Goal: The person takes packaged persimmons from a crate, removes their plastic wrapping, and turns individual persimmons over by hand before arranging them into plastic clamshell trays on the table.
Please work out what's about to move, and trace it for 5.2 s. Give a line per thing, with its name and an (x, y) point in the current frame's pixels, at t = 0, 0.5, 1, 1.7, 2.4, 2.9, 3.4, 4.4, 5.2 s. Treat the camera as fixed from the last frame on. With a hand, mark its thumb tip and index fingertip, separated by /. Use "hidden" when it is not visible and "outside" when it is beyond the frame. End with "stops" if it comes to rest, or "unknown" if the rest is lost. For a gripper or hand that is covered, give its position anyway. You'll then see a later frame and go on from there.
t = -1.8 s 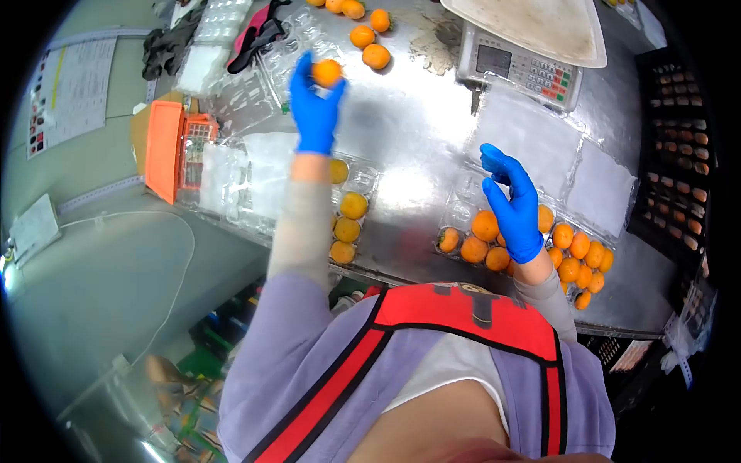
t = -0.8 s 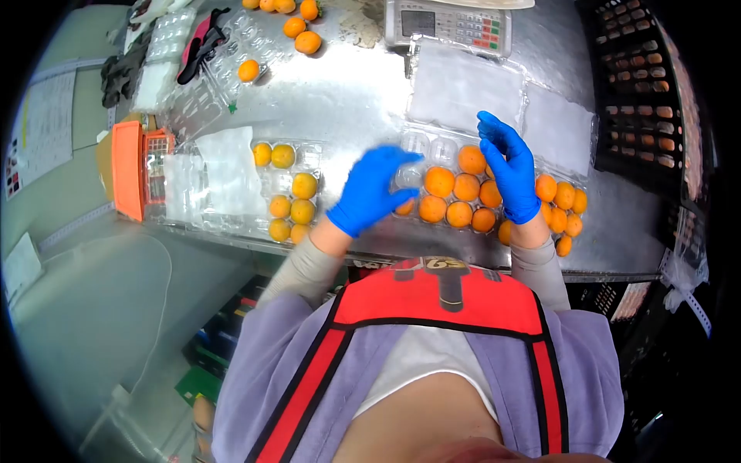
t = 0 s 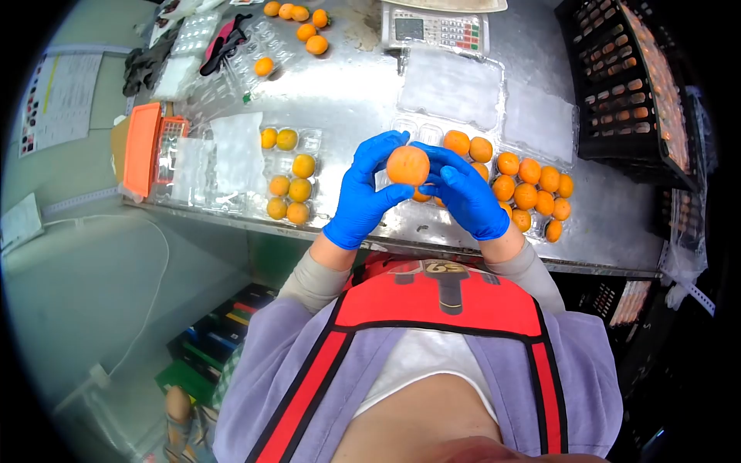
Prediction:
small orange persimmon: (408, 166) (420, 158) (424, 158) (425, 158) (430, 153) (452, 150) (513, 156) (550, 170) (548, 177)
orange persimmon: (549, 178) (549, 178) (549, 178) (549, 178) (549, 178) (549, 178) (549, 178) (580, 207) (547, 227)
left hand: (414, 193)/(400, 140) (416, 176)/(409, 130) (416, 163)/(416, 133) (418, 164)/(416, 134) (411, 159)/(408, 119) (443, 156)/(456, 139) (511, 169)/(524, 143) (547, 181)/(562, 160) (503, 132)/(511, 109)
right hand: (440, 173)/(418, 150) (442, 168)/(411, 146) (447, 161)/(415, 149) (453, 154)/(415, 150) (450, 155)/(420, 139) (455, 170)/(481, 122) (557, 207)/(568, 195) (570, 217)/(589, 203) (539, 236)/(556, 221)

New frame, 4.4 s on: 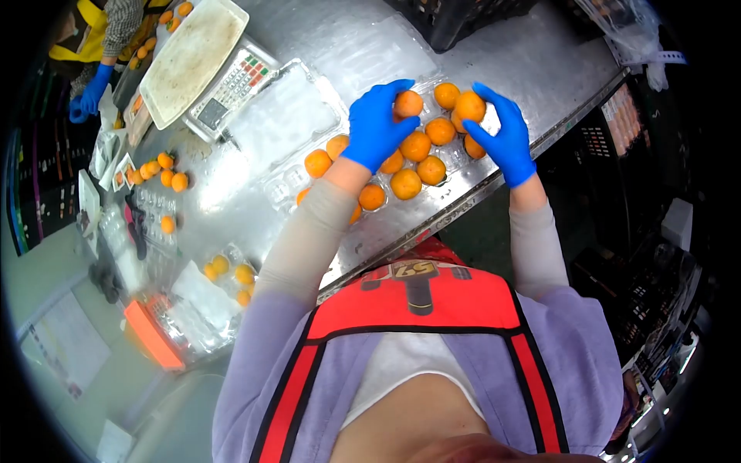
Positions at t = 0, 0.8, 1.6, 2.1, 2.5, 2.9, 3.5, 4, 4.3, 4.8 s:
orange persimmon: (469, 108) (454, 157) stops
orange persimmon: (304, 198) (304, 198) (304, 198) (325, 223) (296, 232) (288, 230) (289, 232) (271, 234) (273, 233) (271, 228)
left hand: (414, 118)/(409, 85) (328, 126)/(317, 100) (321, 237)/(299, 211) (330, 235)/(315, 214) (306, 260)/(270, 231) (281, 266)/(245, 224) (248, 245)/(260, 205) (279, 265)/(225, 225) (275, 262)/(228, 220) (228, 235)/(221, 206)
right hand: (469, 125)/(477, 92) (457, 169)/(457, 143) (367, 198)/(350, 173) (366, 204)/(352, 184) (321, 238)/(298, 212) (292, 255)/(266, 208) (294, 248)/(260, 221) (276, 255)/(253, 182) (278, 255)/(252, 198) (279, 255)/(246, 197)

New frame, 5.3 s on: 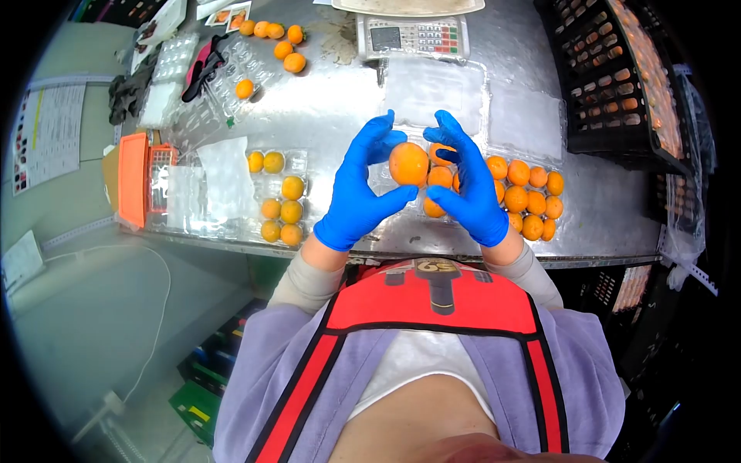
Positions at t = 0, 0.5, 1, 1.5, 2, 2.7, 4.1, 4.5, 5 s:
orange persimmon: (409, 163) (407, 149) (323, 93) (257, 73) (218, 83) (230, 80) (252, 85) stops
orange persimmon: (413, 174) (413, 174) (413, 174) (413, 174) (413, 174) (413, 174) (438, 164) (435, 168) (436, 162)
left hand: (415, 190)/(387, 121) (415, 176)/(405, 126) (337, 107)/(305, 75) (265, 76)/(243, 62) (227, 76)/(201, 75) (236, 73)/(219, 73) (448, 201)/(426, 134) (422, 177)/(417, 131) (415, 159)/(425, 138)
right hand: (427, 190)/(439, 128) (425, 165)/(421, 138) (440, 128)/(432, 124) (446, 127)/(436, 121) (462, 134)/(453, 128) (480, 130)/(473, 125) (455, 178)/(442, 142) (433, 198)/(459, 137) (436, 189)/(459, 128)

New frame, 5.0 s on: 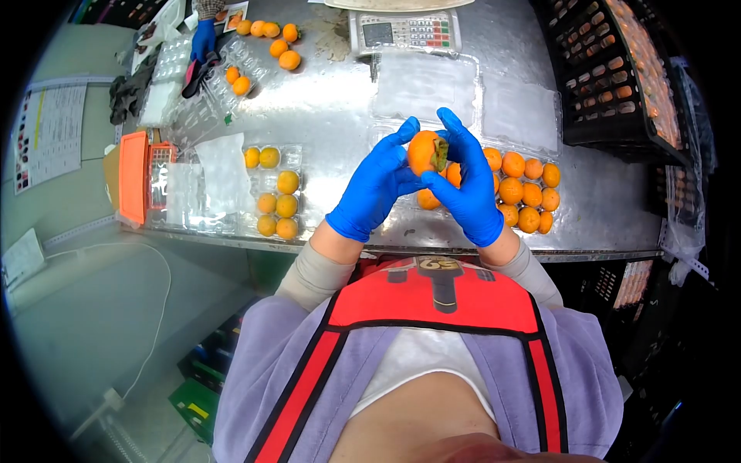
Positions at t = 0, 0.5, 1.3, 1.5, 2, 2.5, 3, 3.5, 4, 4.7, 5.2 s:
orange persimmon: (427, 153) (423, 160) (431, 168) (432, 167) (417, 157) (412, 150) (403, 144) (405, 149) (446, 157) (583, 208) (579, 201)
left hand: (402, 147)/(415, 128) (410, 168)/(405, 122) (434, 204)/(409, 123) (430, 202)/(401, 122) (417, 177)/(414, 133) (419, 175)/(400, 126) (412, 170)/(371, 108) (416, 176)/(378, 113) (436, 180)/(437, 138) (450, 184)/(459, 146) (408, 180)/(414, 153)
right hand: (424, 177)/(447, 116) (421, 182)/(444, 123) (463, 167)/(407, 141) (464, 165)/(408, 140) (435, 170)/(431, 125) (454, 137)/(436, 126) (447, 150)/(429, 140) (432, 155)/(426, 133) (436, 181)/(450, 145) (568, 206)/(587, 202) (562, 203)/(579, 195)

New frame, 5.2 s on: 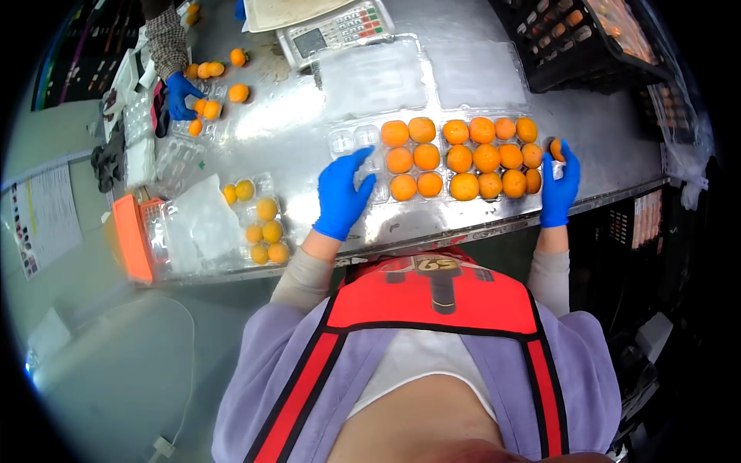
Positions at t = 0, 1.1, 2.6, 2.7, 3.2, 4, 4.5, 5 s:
orange persimmon: (558, 149) (550, 148) (550, 148) (550, 148) (550, 148) (560, 147) (564, 144) (407, 123)
orange persimmon: (395, 133) (403, 148) (386, 151) (386, 151) (391, 158) (334, 148) (345, 148) (366, 167)
left hand: (373, 178)/(371, 150) (405, 171)/(394, 127) (390, 179)/(369, 123) (393, 180)/(367, 124) (397, 186)/(370, 136) (346, 162)/(324, 132) (352, 159)/(342, 130) (374, 169)/(369, 141)
right hand: (545, 156)/(561, 143) (435, 154)/(420, 131) (401, 171)/(420, 98) (399, 169)/(406, 105) (409, 133)/(395, 111) (563, 141)/(577, 125) (557, 147)/(570, 134) (413, 136)/(422, 95)

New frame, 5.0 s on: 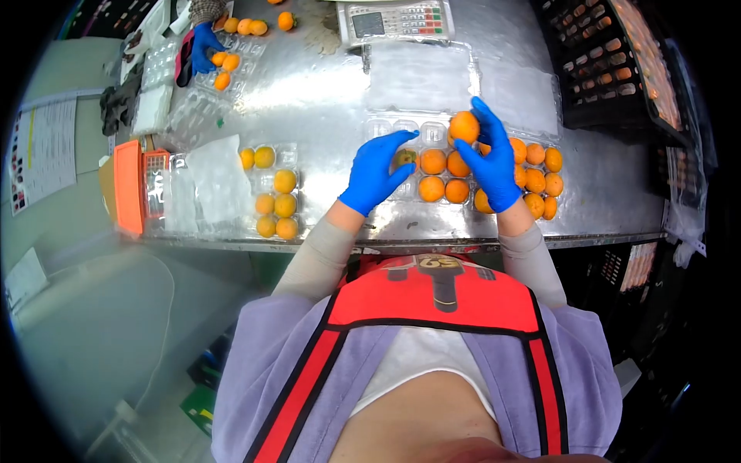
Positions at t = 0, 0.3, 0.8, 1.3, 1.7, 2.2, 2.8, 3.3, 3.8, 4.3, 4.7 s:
orange persimmon: (464, 127) (375, 137) stops
orange persimmon: (433, 162) (433, 162) (433, 162) (433, 162) (429, 164) (433, 155) (416, 147) (425, 152) (364, 153) (372, 165) (373, 166)
left hand: (412, 164)/(413, 135) (359, 161)/(339, 137) (363, 179)/(353, 160) (405, 173)/(401, 154) (397, 161)/(399, 146) (445, 183)/(415, 118) (390, 142)/(413, 114) (404, 148)/(417, 113) (372, 161)/(345, 121) (380, 176)/(371, 140) (381, 175)/(368, 141)
right hand: (460, 141)/(477, 105) (378, 149)/(370, 114) (454, 154)/(456, 130) (435, 178)/(433, 146) (434, 177)/(430, 148) (436, 172)/(441, 133) (427, 186)/(448, 116) (431, 167)/(439, 118) (469, 145)/(472, 123) (463, 147)/(468, 125) (455, 147)/(460, 117)

